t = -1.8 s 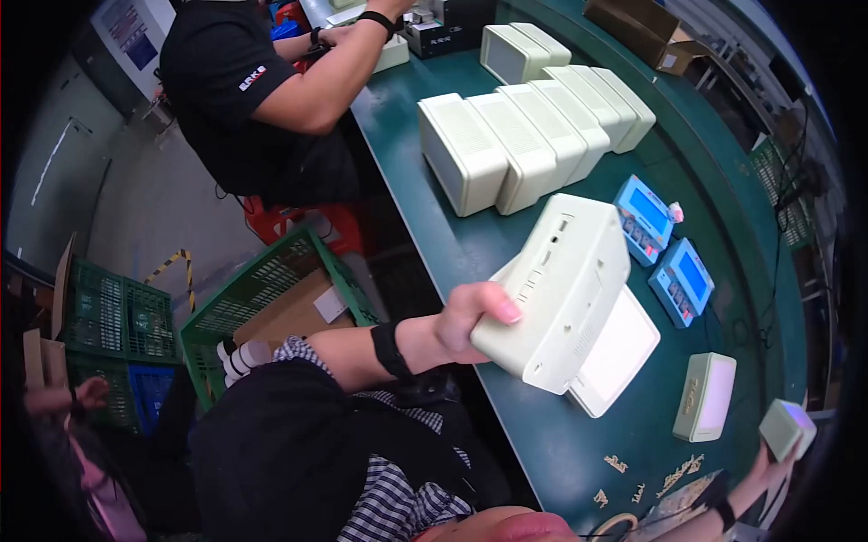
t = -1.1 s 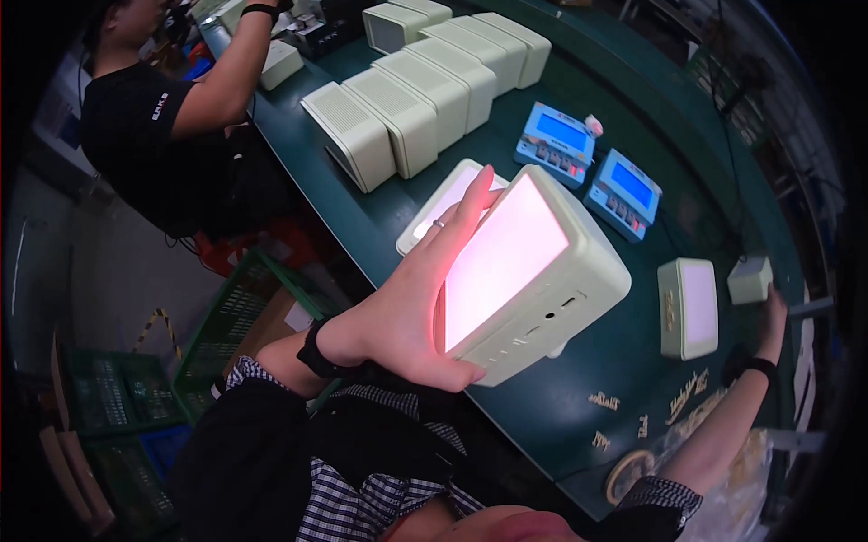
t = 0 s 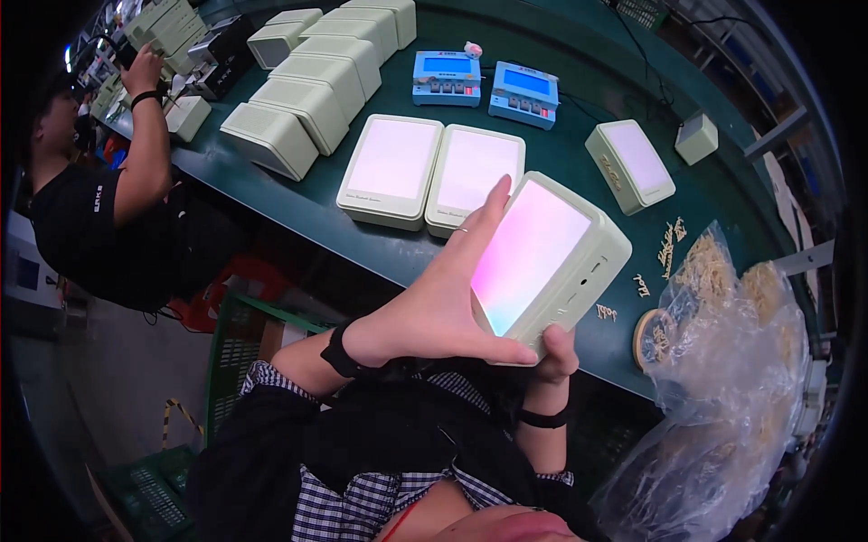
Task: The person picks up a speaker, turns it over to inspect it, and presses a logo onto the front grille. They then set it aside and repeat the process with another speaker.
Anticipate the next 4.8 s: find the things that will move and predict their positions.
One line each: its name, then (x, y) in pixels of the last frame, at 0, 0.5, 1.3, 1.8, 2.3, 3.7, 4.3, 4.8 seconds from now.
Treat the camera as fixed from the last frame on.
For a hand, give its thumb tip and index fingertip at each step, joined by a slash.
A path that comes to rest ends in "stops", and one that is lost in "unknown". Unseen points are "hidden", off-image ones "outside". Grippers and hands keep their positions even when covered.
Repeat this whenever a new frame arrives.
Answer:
pale green speaker: (545, 264) (650, 317) (637, 329) (637, 326) (628, 318) (648, 323) (649, 325) (641, 323)
pale green speaker: (629, 165) (629, 165) (616, 162) (598, 178) (584, 208) (499, 265) (491, 274) (501, 299)
left hand: (525, 359)/(497, 178) (429, 244)/(446, 180) (622, 207)/(631, 147) (604, 222)/(614, 148) (594, 227)/(595, 156) (465, 306)/(501, 225) (454, 297)/(495, 240) (470, 309)/(507, 243)
right hand: (556, 330)/(548, 260) (668, 372)/(657, 306) (660, 375)/(643, 311) (662, 371)/(647, 309) (645, 367)/(643, 315) (670, 371)/(655, 299) (675, 373)/(656, 297) (676, 358)/(654, 296)

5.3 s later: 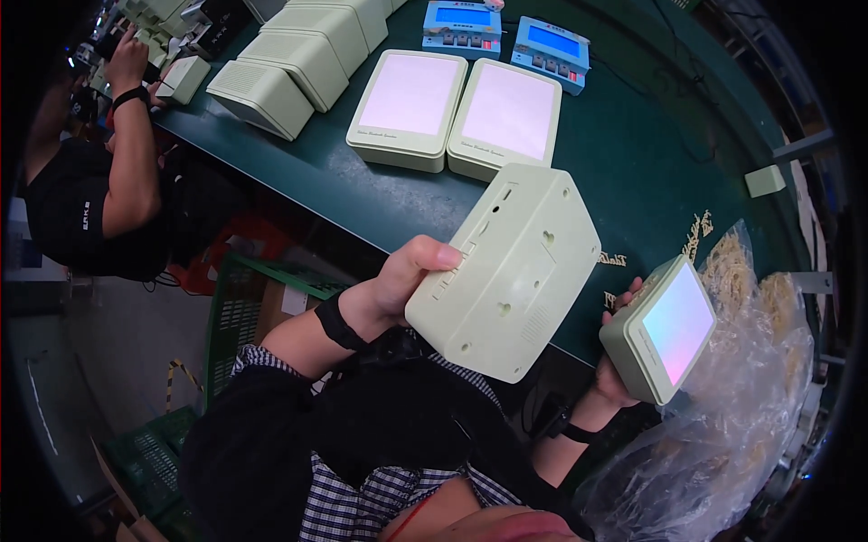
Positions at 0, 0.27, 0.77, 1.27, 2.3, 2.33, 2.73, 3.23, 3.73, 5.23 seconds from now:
pale green speaker: (660, 329) (659, 329) (660, 327) (658, 328) (660, 325) (659, 326) (656, 322) (761, 193) (746, 163) (776, 194)
pale green speaker: (505, 271) (507, 270) (508, 264) (515, 278) (496, 256) (496, 254) (484, 252) (446, 240) (444, 253) (539, 224)
left hand: (444, 251)/(506, 250) (427, 252)/(505, 250) (447, 318)/(508, 251) (474, 347)/(512, 224) (469, 287)/(508, 229) (464, 276)/(508, 239) (397, 244)/(475, 228) (370, 234)/(442, 217) (368, 248)/(432, 214) (541, 281)/(507, 135)
right hand: (687, 358)/(665, 287) (685, 357)/(667, 287) (685, 356)/(664, 287) (686, 356)/(665, 287) (686, 350)/(664, 285) (686, 350)/(664, 284) (687, 357)/(671, 296) (785, 192)/(762, 181) (768, 158)/(756, 157) (487, 304)/(549, 306)

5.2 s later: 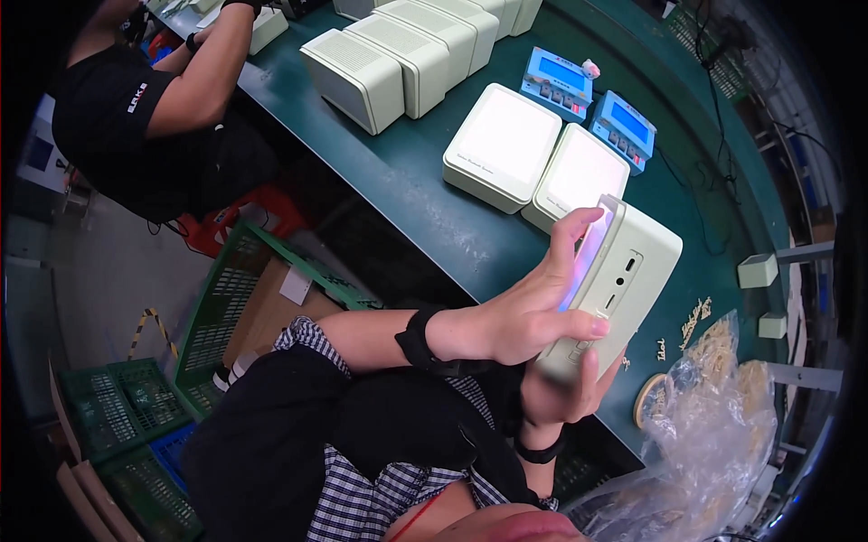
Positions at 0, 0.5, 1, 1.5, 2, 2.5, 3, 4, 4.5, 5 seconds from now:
pale green speaker: (610, 287) (654, 301) (743, 265) (753, 276) (766, 314) stops
pale green speaker: (502, 145) (502, 145) (478, 166) (459, 190) (552, 266) (596, 336) (617, 354) (608, 356) (601, 366) (602, 359)
pale green speaker: (579, 176) (579, 176) (579, 176) (579, 176) (579, 176) (579, 176) (538, 197) (484, 202) stops
left hand: (598, 331)/(596, 206) (588, 339)/(614, 211) (465, 241)/(492, 165) (451, 255)/(466, 167) (508, 282)/(550, 212) (562, 372)/(601, 278) (486, 271)/(516, 221) (450, 251)/(481, 202) stops
right hand: (530, 339)/(598, 352) (613, 367)/(682, 358) (764, 296)/(760, 288) (754, 273)/(768, 280) (576, 341)/(620, 252) (595, 392)/(588, 320) (629, 413)/(632, 353) (599, 420)/(609, 345) (611, 430)/(602, 342) (633, 410)/(608, 336)

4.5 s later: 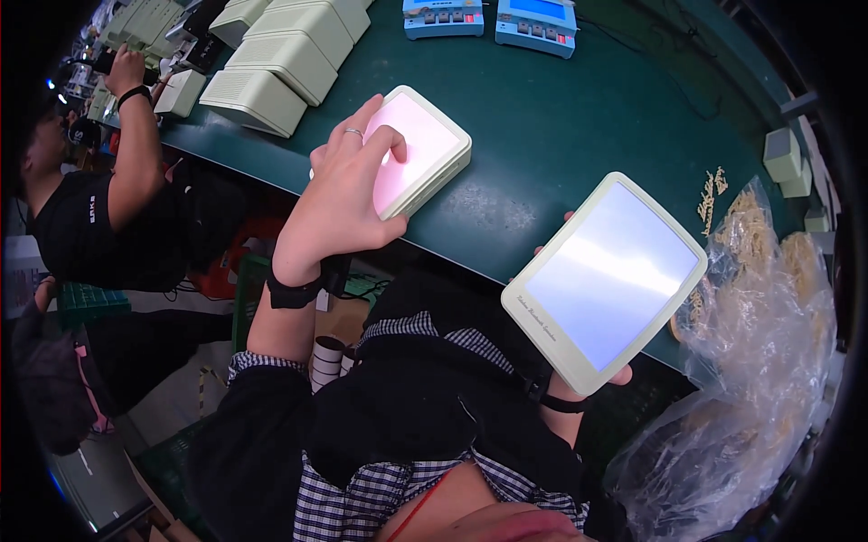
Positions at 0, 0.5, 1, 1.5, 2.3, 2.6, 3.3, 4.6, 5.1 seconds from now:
pale green speaker: (605, 282) (607, 272) (617, 278) (613, 275) (609, 269) (604, 261) (600, 259) (548, 216) (596, 181)
pale green speaker: (407, 153) (406, 150) (405, 154) (406, 154) (406, 152) (407, 151) (407, 150) (452, 183) (530, 193)
left hand: (392, 212)/(397, 156) (394, 207)/(393, 158) (384, 218)/(396, 158) (387, 220)/(399, 157) (402, 208)/(395, 158) (409, 200)/(393, 164) (408, 202)/(391, 165) (453, 171)/(452, 112) (535, 180)/(501, 134)
right hand: (637, 357)/(605, 253) (658, 327)/(614, 244) (662, 343)/(621, 225) unknown

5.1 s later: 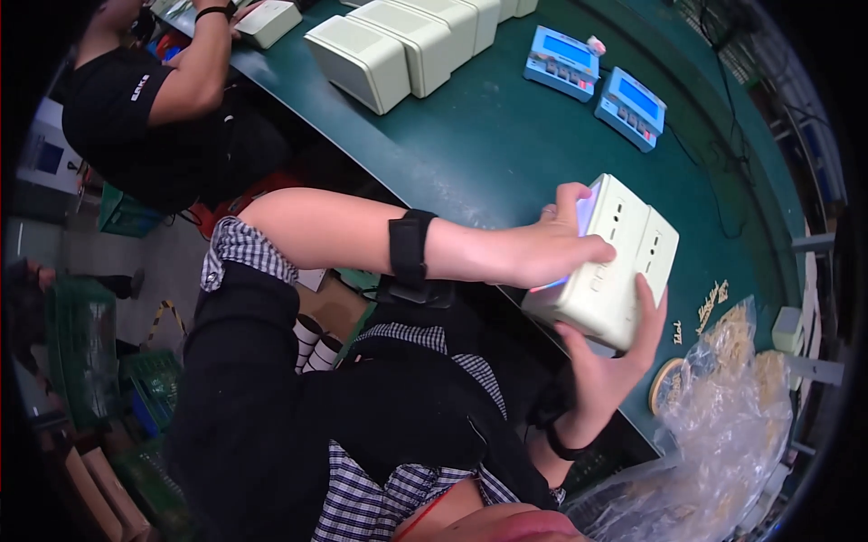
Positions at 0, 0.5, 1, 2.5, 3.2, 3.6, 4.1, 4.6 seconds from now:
pale green speaker: (648, 267) (664, 245) (668, 219) (780, 272) stops
pale green speaker: (593, 257) (611, 230) (611, 228) (775, 243) stops
pale green speaker: hidden (366, 48) (349, 86) (331, 113) (589, 264) (584, 268) (576, 278) (576, 278)
pale green speaker: hidden (425, 30) (395, 63) (370, 76) (587, 188) (579, 191) (570, 189) (570, 189)
gold script logo: hidden hidden hidden (626, 305) (626, 305) (657, 310) (618, 235) (602, 223)
left hand: (601, 248)/(577, 196) (449, 52)/(412, 8) (387, 76)/(386, 37) (355, 94)/(322, 71) (521, 256)/(565, 212) (533, 279)/(568, 217) (505, 246)/(526, 167) (505, 233)/(523, 165)
right hand: (564, 322)/(649, 276) (576, 270)/(656, 244) (604, 286)/(650, 246) (757, 272)/(768, 235) (644, 323)/(647, 296) (664, 319)/(665, 311) (639, 233)/(637, 219) (626, 223)/(617, 203)

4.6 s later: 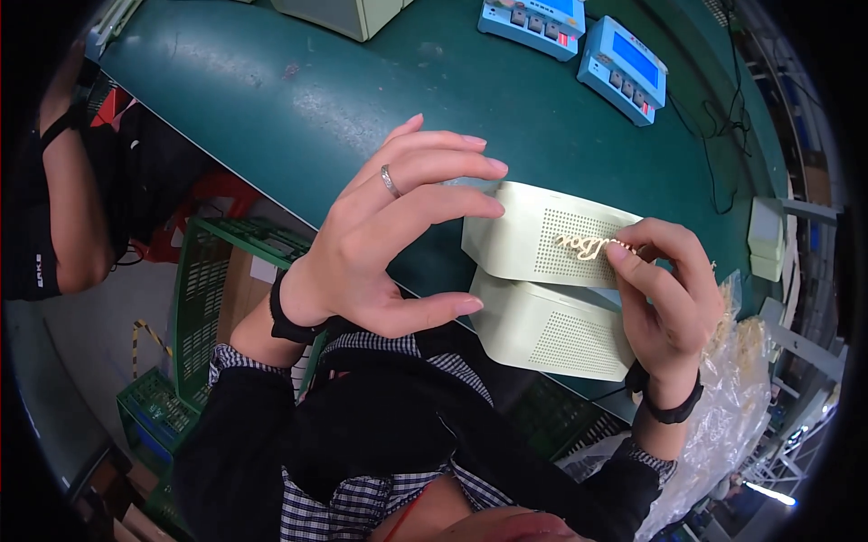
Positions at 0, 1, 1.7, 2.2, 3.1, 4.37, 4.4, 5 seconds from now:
pale green speaker: (556, 236) (556, 236) (556, 236) (556, 236) (566, 219) (519, 166) (530, 173) (530, 173)
gold script logo: (591, 247) (585, 413) (621, 251) (594, 251) (575, 217) (513, 160) stops
large clear plastic bag of gold logos: (719, 427) (719, 427) (719, 427) (719, 427) (719, 427) (719, 427) (719, 427) (690, 468)
left hand: (472, 295)/(494, 207) (556, 381)/(581, 370) (505, 246)/(504, 222) (499, 233)/(496, 223) (570, 226)/(573, 164) (526, 213)/(549, 141) (487, 213)/(530, 117) (487, 301)/(564, 268)
right hand: (623, 260)/(618, 249) (572, 403)/(584, 390) (597, 262)/(595, 235) (583, 269)/(573, 242) (612, 225)/(593, 182) (662, 313)/(680, 273) (666, 360)/(690, 324) (704, 373)/(693, 379)

